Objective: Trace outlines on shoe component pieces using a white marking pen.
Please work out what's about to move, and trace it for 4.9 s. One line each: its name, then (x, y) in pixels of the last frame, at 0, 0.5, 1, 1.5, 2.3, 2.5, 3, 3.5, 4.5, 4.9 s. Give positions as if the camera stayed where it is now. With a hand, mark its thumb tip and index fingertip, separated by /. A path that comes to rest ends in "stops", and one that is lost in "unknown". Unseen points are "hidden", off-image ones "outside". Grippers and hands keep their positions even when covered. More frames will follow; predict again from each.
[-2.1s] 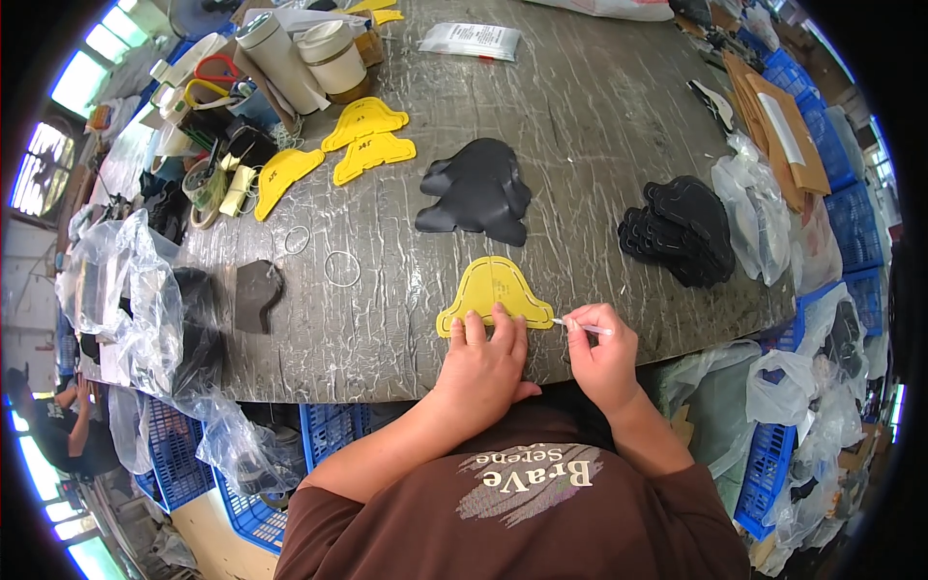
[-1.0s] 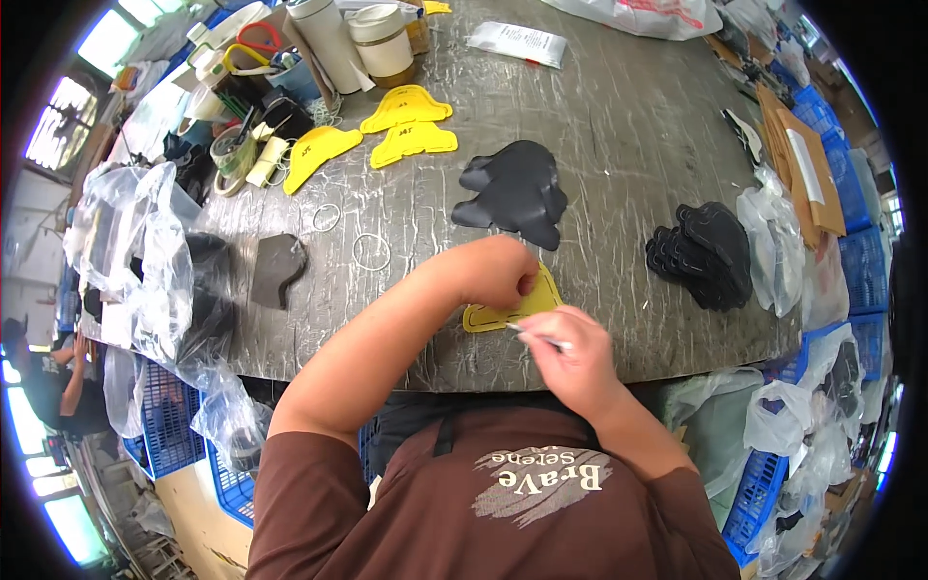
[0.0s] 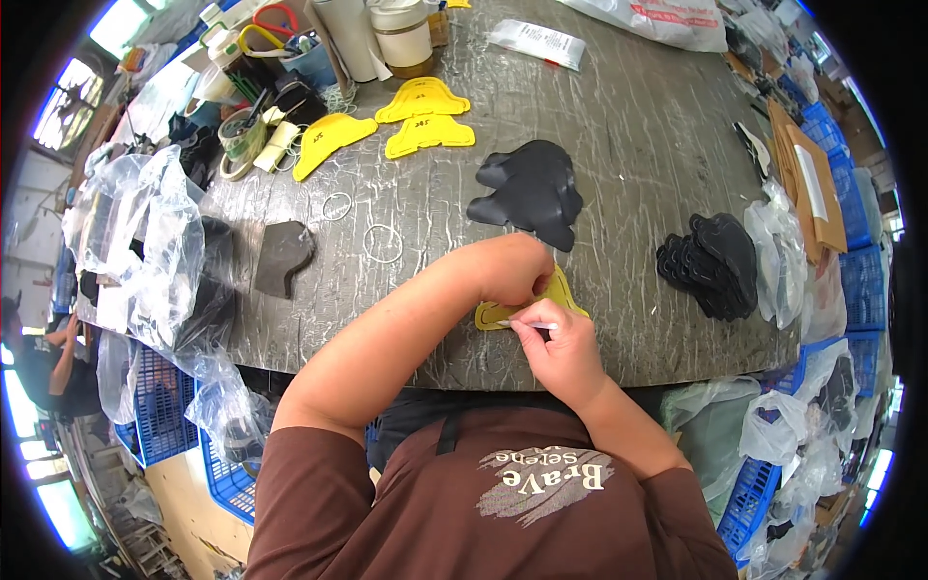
yellow slotted template: (545, 297) (545, 297) (545, 297) (545, 297) (545, 297) (546, 298) (555, 397) (542, 392) (496, 340) (493, 296)
white marking pen: (529, 325) (559, 313) (571, 315) (582, 318) (601, 330) (598, 333) (549, 249) (562, 251) (547, 223) (569, 307)
black shoe component piece: hidden hidden hidden hidden hidden hidden (524, 293) (531, 290) (723, 254) (723, 254)
black shoe component piece: (531, 196) (531, 196) (531, 196) (531, 196) (531, 196) (531, 196) (531, 196) (531, 196) (524, 206) (547, 303)
left hand: (521, 306)/(529, 293) (521, 306)/(527, 294) (518, 304)/(525, 293) (516, 305)/(521, 292) (512, 309)/(522, 288) (508, 311)/(526, 255) (530, 393)/(529, 376) (517, 389)/(517, 377) (456, 324)/(472, 311) (476, 278)/(469, 253)
right hand: (514, 325)/(524, 326) (543, 312)/(550, 314) (555, 312)/(564, 314) (569, 315)/(577, 318) (588, 326)/(597, 328) (587, 326)/(595, 327) (561, 265)/(549, 252) (564, 275)/(563, 252) (538, 260)/(555, 238) (549, 346)/(566, 311)

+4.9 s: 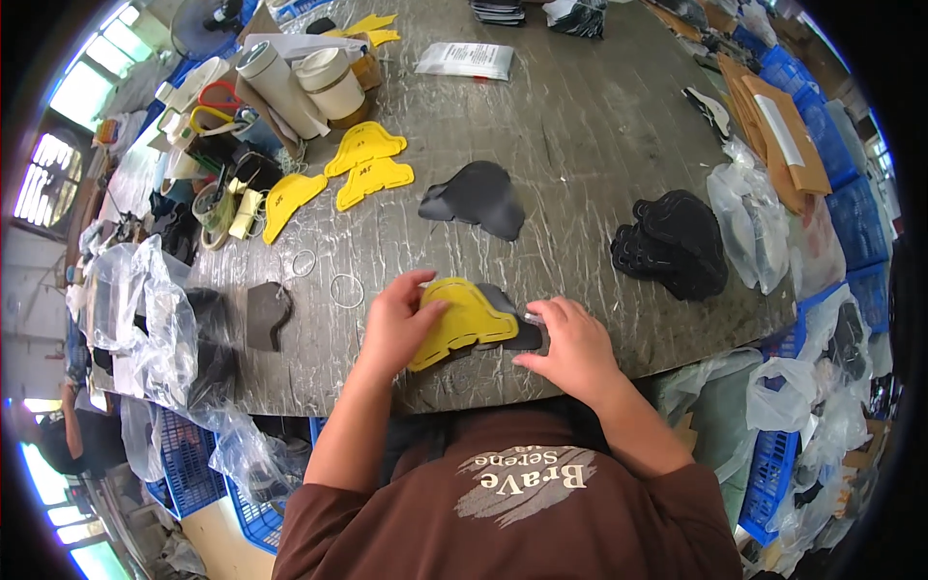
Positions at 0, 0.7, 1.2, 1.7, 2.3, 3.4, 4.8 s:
yellow slotted template: (460, 319) (485, 318) (486, 317) (486, 315) (479, 322) stops
white marking pen: (532, 318) (525, 333) (528, 337) (528, 335) (534, 314) (474, 297) (505, 263)
left hand: (440, 306)/(431, 282) (458, 363)/(455, 336) unknown
right hand: (519, 358)/(530, 322) (520, 354)/(525, 328) (522, 356)/(525, 326) (522, 355)/(526, 329) (526, 331)/(530, 316) (463, 309)/(469, 303) (489, 270)/(497, 267)

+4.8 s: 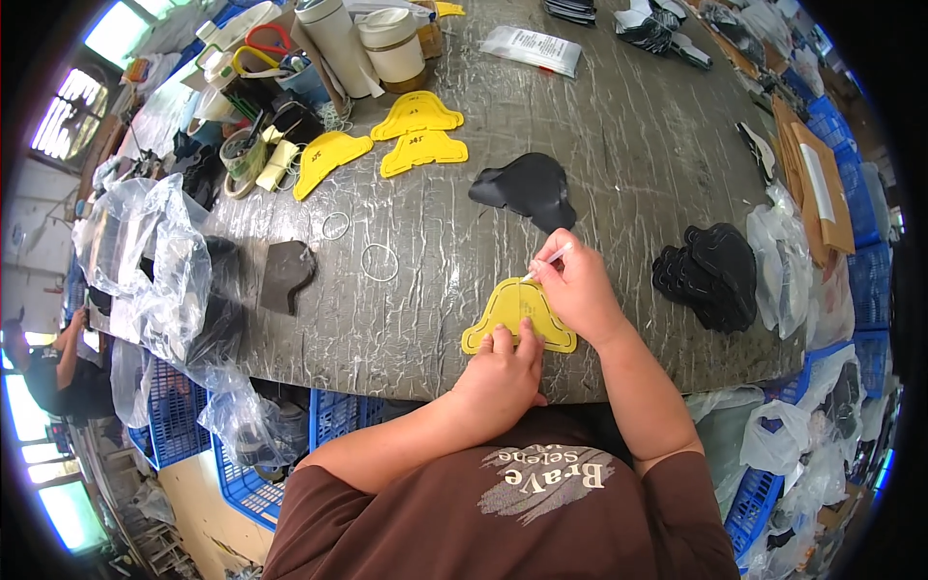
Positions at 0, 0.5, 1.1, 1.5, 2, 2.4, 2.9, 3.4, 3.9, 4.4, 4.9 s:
white marking pen: (548, 261) (544, 266) (569, 278) (575, 306) (593, 337) (601, 345) (589, 362) (596, 353) (502, 347) (497, 347) (518, 343)
left hand: (535, 400)/(532, 340) (534, 400)/(531, 340) (534, 400)/(532, 340) (531, 400)/(530, 339) (531, 400)/(529, 340) (529, 400)/(529, 340) (528, 400)/(528, 339) (514, 316)/(523, 312) stops
right hand: (531, 265)/(539, 263) (531, 268)/(540, 266) (553, 281)/(562, 280) (563, 307)/(570, 305) (577, 334)/(584, 334) (588, 342)/(594, 343) (576, 357)/(585, 357) (584, 350)/(592, 352) (488, 354)/(497, 348) (487, 350)/(497, 349) (506, 344)/(516, 343)

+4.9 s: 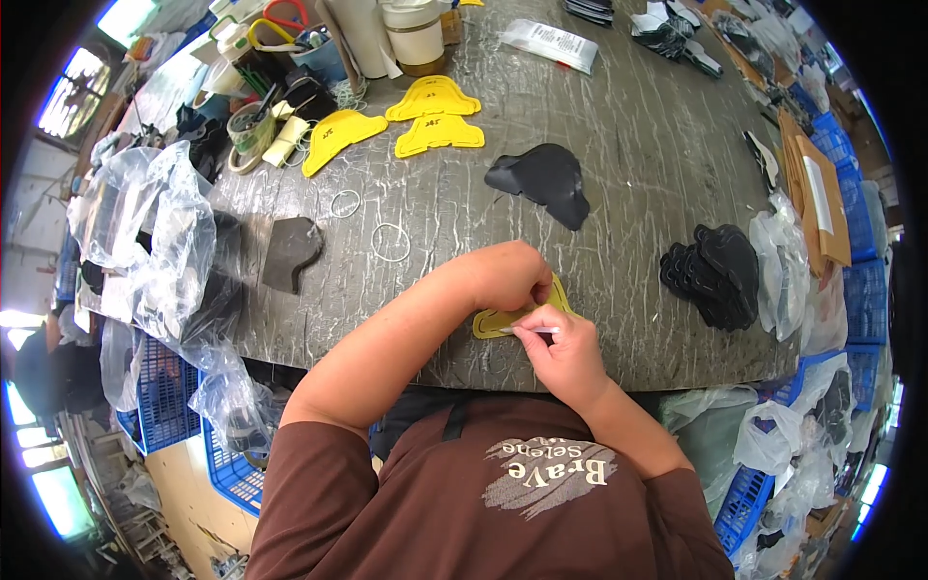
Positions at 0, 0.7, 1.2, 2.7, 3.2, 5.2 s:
yellow slotted template: (531, 307) (531, 307) (531, 307) (551, 340) (561, 391) (557, 294)
white marking pen: (528, 331) (567, 320) (569, 322) (576, 273) (533, 255) (566, 317)
black shoe component piece: hidden hidden hidden (535, 292) (520, 306) (731, 264)
left hand: (524, 311)/(534, 301) (522, 309)/(533, 301) (521, 308)/(532, 300) (516, 353)/(519, 315) (517, 392)/(519, 379) (488, 333)/(490, 300)
right hand: (516, 331)/(526, 330) (551, 319)/(558, 320) (554, 321)/(564, 322) (581, 279)/(572, 268) (537, 282)/(536, 262) (554, 341)/(566, 314)

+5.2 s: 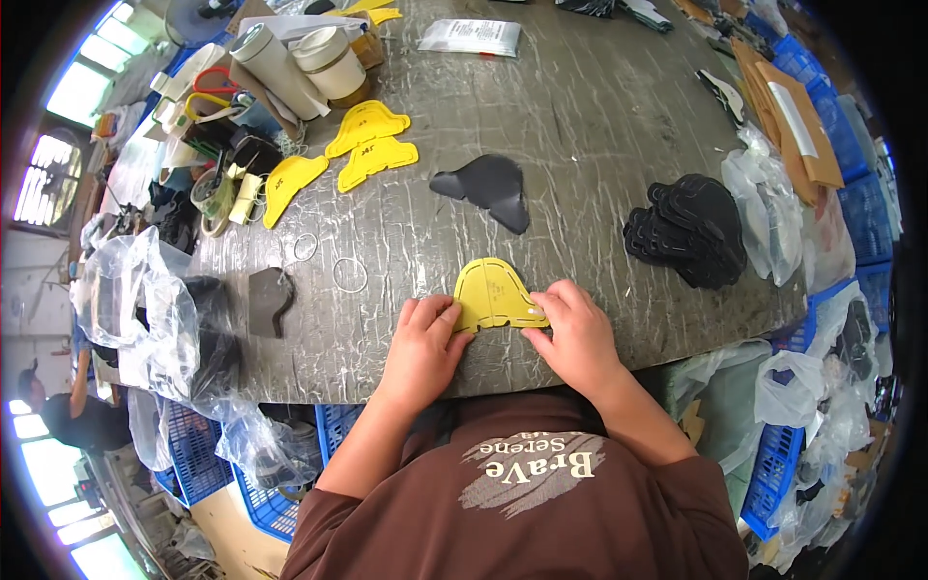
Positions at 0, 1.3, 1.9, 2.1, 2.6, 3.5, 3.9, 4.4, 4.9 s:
white marking pen: (536, 309) (538, 310) (481, 286) (473, 291) (483, 276) (500, 238) (514, 238) (520, 242) (543, 254)
left hand: (461, 339)/(456, 308) (520, 371)/(515, 317) (531, 386)/(511, 325) (533, 384)/(510, 325) (532, 383)/(514, 321) stops
right hand: (530, 335)/(535, 305) (536, 329)/(538, 305) (467, 288)/(477, 291) (461, 303)/(468, 297) (473, 286)/(480, 281) (485, 248)/(494, 247) (500, 240)/(509, 240) (510, 241)/(516, 242) (530, 254)/(539, 254)

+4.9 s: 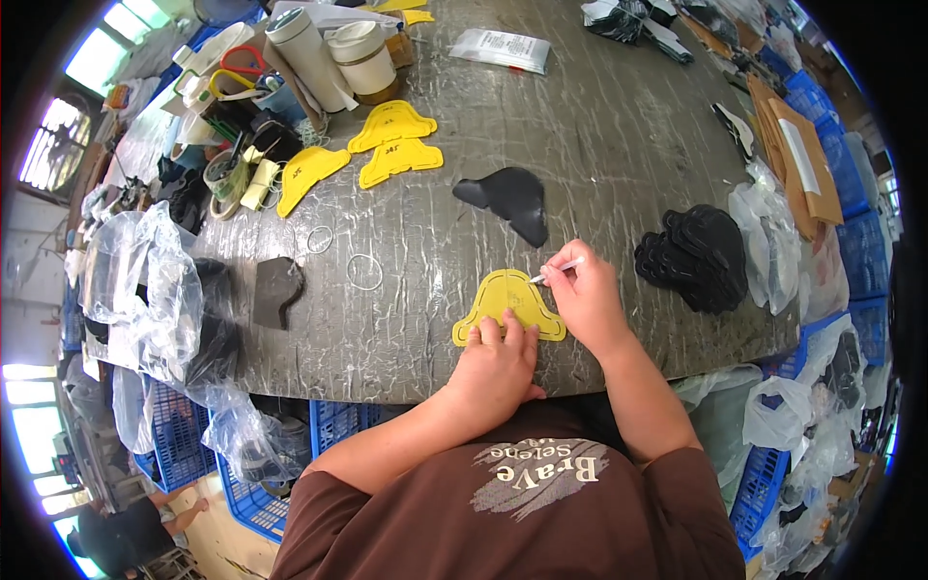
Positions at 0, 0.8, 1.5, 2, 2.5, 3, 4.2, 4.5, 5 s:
white marking pen: (557, 270) (579, 317) (573, 308) (610, 323) hidden hidden hidden hidden hidden
white marking pen: hidden hidden hidden hidden hidden hidden (441, 64) (476, 111) (572, 283)
right hand: (545, 269)/(553, 270) (567, 315)/(572, 314) (559, 307)/(571, 306) (599, 320)/(605, 324) (693, 440)/(700, 434) (560, 271)/(564, 260) (538, 237)/(544, 237) (544, 227)/(554, 205) (559, 284)/(560, 285)

